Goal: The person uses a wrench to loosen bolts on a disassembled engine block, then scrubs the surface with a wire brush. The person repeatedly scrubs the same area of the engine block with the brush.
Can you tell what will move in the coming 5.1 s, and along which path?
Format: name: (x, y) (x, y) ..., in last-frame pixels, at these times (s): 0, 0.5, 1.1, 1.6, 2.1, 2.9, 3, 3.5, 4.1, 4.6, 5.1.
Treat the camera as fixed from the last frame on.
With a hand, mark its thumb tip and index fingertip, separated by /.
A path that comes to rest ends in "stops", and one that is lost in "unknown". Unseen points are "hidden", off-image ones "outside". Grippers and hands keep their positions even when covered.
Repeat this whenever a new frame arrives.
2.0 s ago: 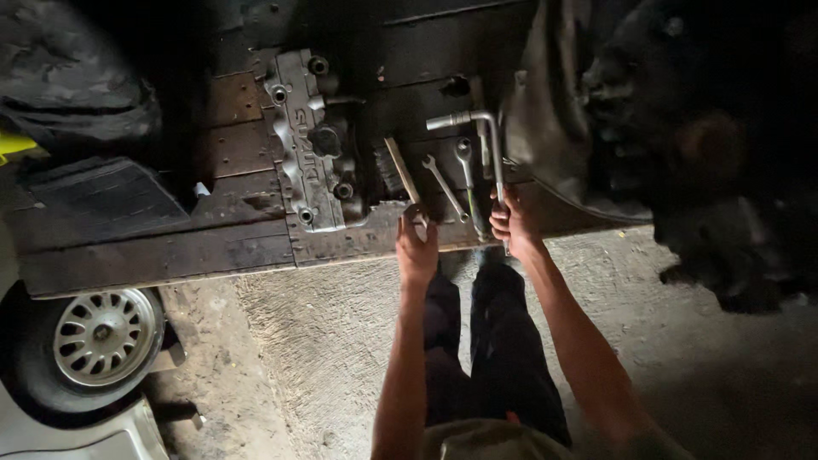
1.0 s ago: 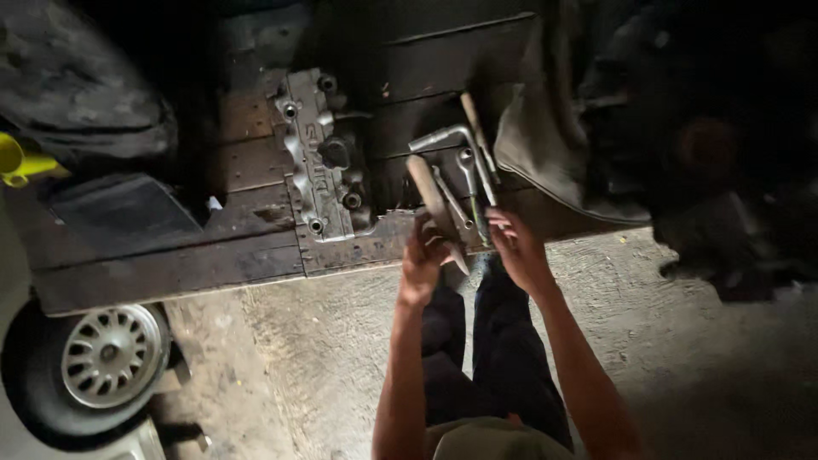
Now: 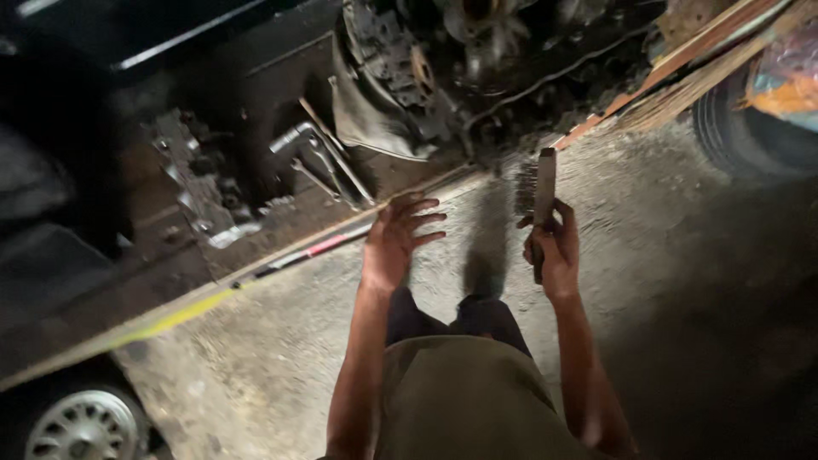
wooden wire brush: (542, 204) (641, 133) (609, 43) (615, 4) outside outside (600, 19) (601, 12) outside (600, 18) (600, 5)
left hand: (382, 206)/(421, 196) (459, 214)/(472, 198) (481, 150)/(482, 138) (474, 136)/(471, 123) (477, 145)/(469, 132) (472, 151)/(466, 137) (480, 140)/(473, 126) (501, 104)/(492, 90) (479, 118)/(473, 108) (472, 114)/(463, 103) (470, 105)/(463, 89)
right hand: (540, 228)/(548, 197) (652, 156)/(646, 133) (624, 54)/(628, 23) (642, 11)/outside outside outside (618, 35)/(615, 0) (611, 30)/outside outside (625, 52)/outside (615, 37)/(612, 5)

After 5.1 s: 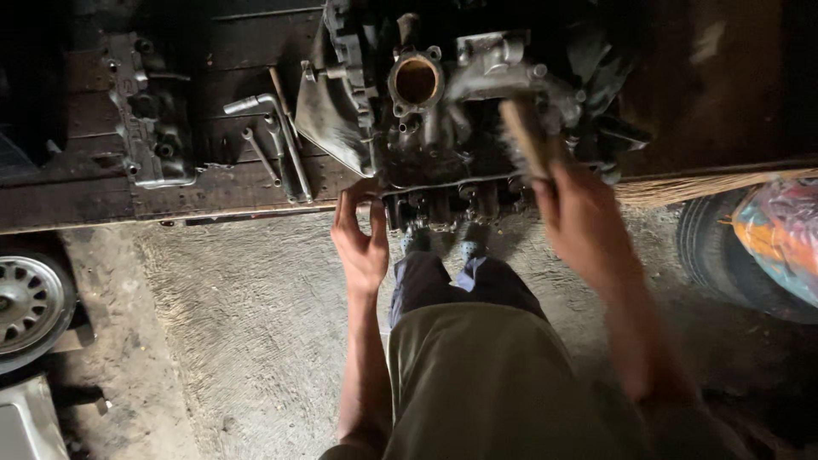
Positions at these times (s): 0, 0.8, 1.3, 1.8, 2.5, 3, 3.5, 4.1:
wooden wire brush: (530, 146) (512, 148) (510, 151) (523, 168) (514, 158) (590, 151) (634, 147) (522, 193)
left hand: (373, 203)/(373, 184) (370, 202)/(374, 181) (368, 198)/(375, 183) (364, 196)/(370, 177) (379, 196)/(384, 177) (378, 205)/(377, 181) (402, 232)/(398, 215) (398, 272)/(389, 258)
right hand: (534, 182)/(540, 151) (520, 185)/(513, 168) (516, 179)/(516, 174) (540, 206)/(536, 199) (517, 198)/(514, 170) (608, 201)/(621, 155) (680, 181)/(679, 145) (554, 233)/(551, 205)

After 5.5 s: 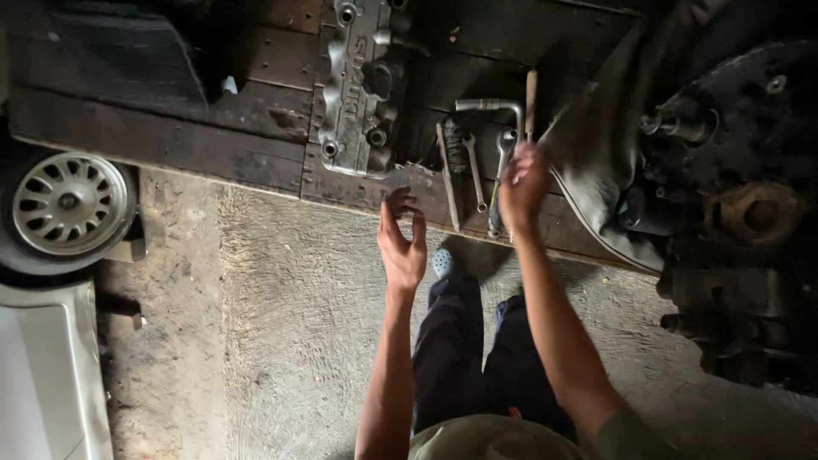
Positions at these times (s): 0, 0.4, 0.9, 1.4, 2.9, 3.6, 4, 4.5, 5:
slim wooden-handled scraper: (530, 112) (528, 120) (583, 274) outside outside outside outside outside outside
left hand: (415, 213)/(407, 188) (417, 211)/(410, 186) (468, 262)/(475, 243) (655, 440)/(661, 424) outside outside outside outside outside
right hand: (515, 162)/(519, 146) (527, 100)/(534, 102) (613, 278)/(617, 266) outside outside outside outside outside outside

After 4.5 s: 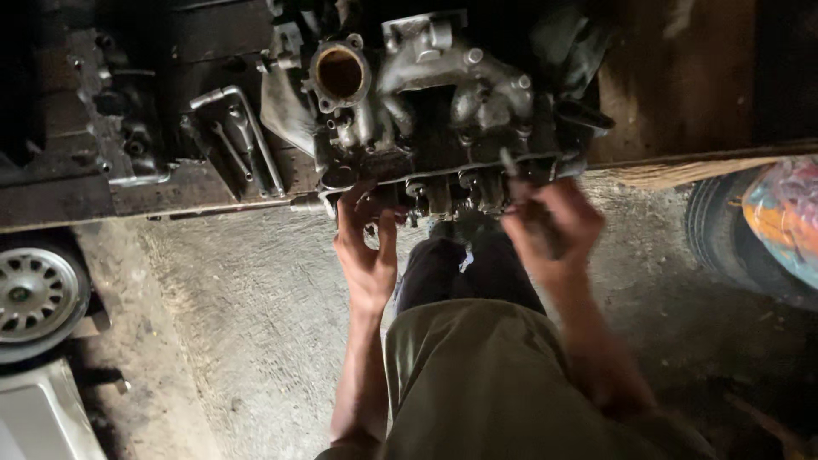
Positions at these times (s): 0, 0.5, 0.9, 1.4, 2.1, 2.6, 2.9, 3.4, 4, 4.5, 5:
slim wooden-handled scraper: (532, 208) (543, 162) (590, 130) (600, 151) (579, 118) (580, 105) (564, 107) (535, 119) (526, 76) (580, 54) (558, 100)
left hand: (384, 210)/(371, 179) (403, 210)/(391, 185) (423, 221)/(408, 197) (423, 216)/(408, 194) (429, 225)/(417, 204) (428, 228)/(417, 210) (421, 227)/(411, 210) (427, 220)/(416, 203) (438, 219)/(425, 202) (431, 218)/(418, 203) (430, 217)/(417, 201)
right hand: (509, 198)/(519, 196) (552, 174)/(551, 173) (595, 112)/(587, 118) (590, 138)/(592, 153) (586, 99)/(579, 111) (578, 92)/(578, 110) (582, 94)/(577, 103) (539, 103)/(543, 124) (534, 55)/(537, 71) (590, 31)/(574, 56) (551, 80)/(561, 111)

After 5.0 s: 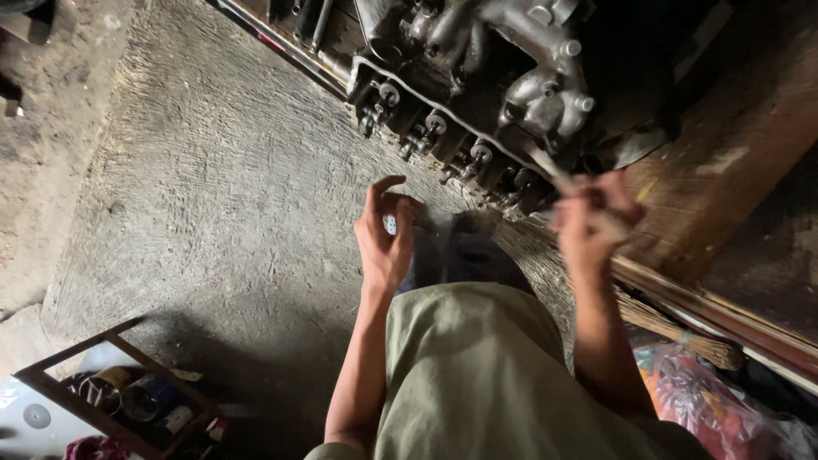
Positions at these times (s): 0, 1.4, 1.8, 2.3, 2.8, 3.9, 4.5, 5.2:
slim wooden-handled scraper: (573, 192) (565, 208) (527, 177) (575, 200) (557, 188) (589, 210) (588, 210) (579, 198)
left hand: (401, 199)/(402, 177) (399, 192)/(401, 169) (396, 193)/(399, 172) (398, 190)/(403, 171) (409, 188)/(413, 165) (396, 185)/(399, 164) (390, 187)/(393, 166) (407, 194)/(405, 174)
right hand: (581, 173)/(567, 203) (565, 204)/(563, 208) (525, 167)/(523, 171) (572, 190)/(575, 190) (551, 167)/(549, 182) (586, 197)/(577, 212) (587, 197)/(573, 217) (575, 182)/(565, 205)

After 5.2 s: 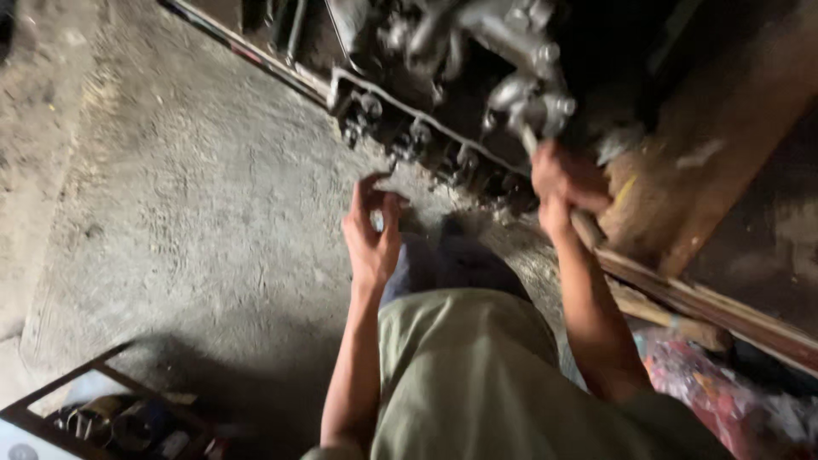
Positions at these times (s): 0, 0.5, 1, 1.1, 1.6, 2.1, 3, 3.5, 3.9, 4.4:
slim wooden-handled scraper: (559, 187) (551, 186) (599, 159) (604, 130) (569, 147) (574, 146) (535, 122) (548, 133) (517, 136) (509, 148)
left hand: (389, 194)/(384, 174) (377, 205)/(374, 185) (389, 199)/(387, 179) (398, 204)/(395, 183) (393, 183)/(388, 162) (377, 172)/(375, 149) (368, 157)/(365, 135) (369, 152)/(367, 127) (359, 157)/(358, 132) (352, 152)/(350, 127)
right hand: (554, 171)/(545, 195) (541, 179)/(538, 199) (592, 146)/(585, 164) (582, 123)/(578, 141) (552, 128)/(556, 145) (556, 138)/(561, 153) (517, 95)/(514, 119) (536, 105)/(525, 131) (500, 113)/(497, 143) (489, 131)/(488, 154)

